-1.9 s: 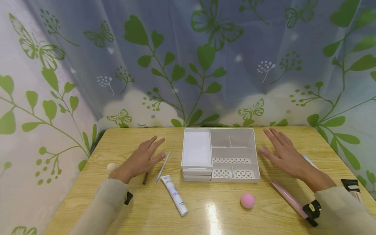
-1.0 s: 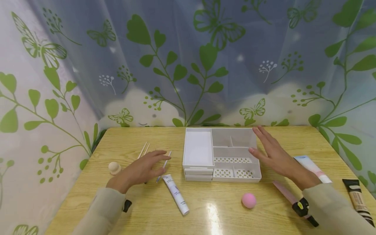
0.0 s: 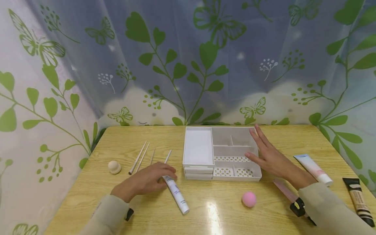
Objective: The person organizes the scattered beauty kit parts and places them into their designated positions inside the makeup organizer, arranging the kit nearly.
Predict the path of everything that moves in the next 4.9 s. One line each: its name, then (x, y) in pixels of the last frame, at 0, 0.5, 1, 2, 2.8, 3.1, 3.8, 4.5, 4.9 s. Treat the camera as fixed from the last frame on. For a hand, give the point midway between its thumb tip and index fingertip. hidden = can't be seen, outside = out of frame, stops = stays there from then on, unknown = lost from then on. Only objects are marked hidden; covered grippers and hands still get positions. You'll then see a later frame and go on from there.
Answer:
white tube with purple label: (176, 193) (176, 193) (176, 189) (184, 174) (187, 154) (189, 150) (205, 135) (217, 125) (217, 123)
left hand: (172, 178) (173, 180) (172, 177) (183, 167) (186, 143) (189, 140) (205, 127) (217, 116) (219, 115)

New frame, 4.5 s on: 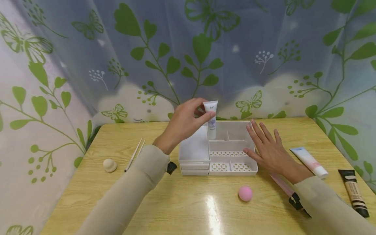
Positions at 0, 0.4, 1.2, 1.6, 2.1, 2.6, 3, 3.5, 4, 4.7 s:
white tube with purple label: (211, 121) (212, 119) (213, 127) (214, 129) stops
left hand: (211, 112) (214, 110) (214, 119) (213, 122) (213, 125) (212, 124) (212, 124) (212, 124) (210, 124) (201, 123)

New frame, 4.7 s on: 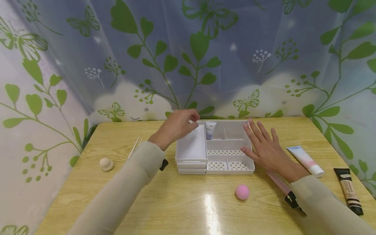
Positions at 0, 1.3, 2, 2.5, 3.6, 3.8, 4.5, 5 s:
left hand: (198, 122) (173, 124) (143, 130) (126, 135) (118, 152) (117, 154) (114, 159) (114, 156)

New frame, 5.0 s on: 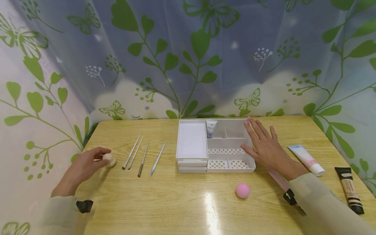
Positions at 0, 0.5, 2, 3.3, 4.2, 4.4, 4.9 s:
beige makeup sponge: (109, 160) (119, 151) (157, 135) (181, 136) (196, 140) (199, 140) (205, 142)
left hand: (115, 154) (126, 145) (161, 131) (183, 132) (196, 136) (199, 137) (206, 138)

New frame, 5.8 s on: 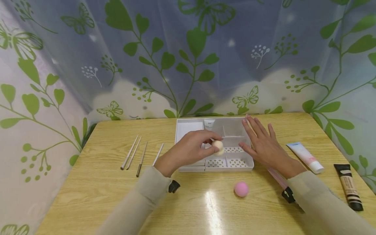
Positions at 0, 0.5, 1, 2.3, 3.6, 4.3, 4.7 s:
beige makeup sponge: (218, 148) (222, 153) (224, 155) (221, 162) (217, 160) stops
left hand: (219, 143) (222, 148) (225, 151) (219, 158) (219, 151) (196, 142) (177, 136)

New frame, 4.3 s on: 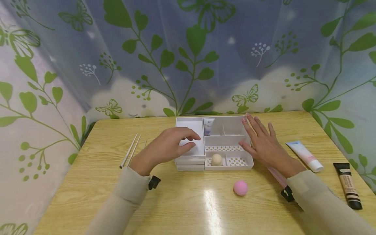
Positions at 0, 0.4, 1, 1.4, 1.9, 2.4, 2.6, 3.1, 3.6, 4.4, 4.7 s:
thin makeup brush with dark tip: (141, 163) (141, 163) (141, 163) (141, 163) (141, 163) (138, 161) (139, 160) (139, 159) (143, 155) (151, 146) (153, 141)
left hand: (196, 141) (176, 135) (165, 141) (155, 144) (149, 153) (147, 155) (144, 155) (143, 158) (144, 154) (154, 144) (157, 139)

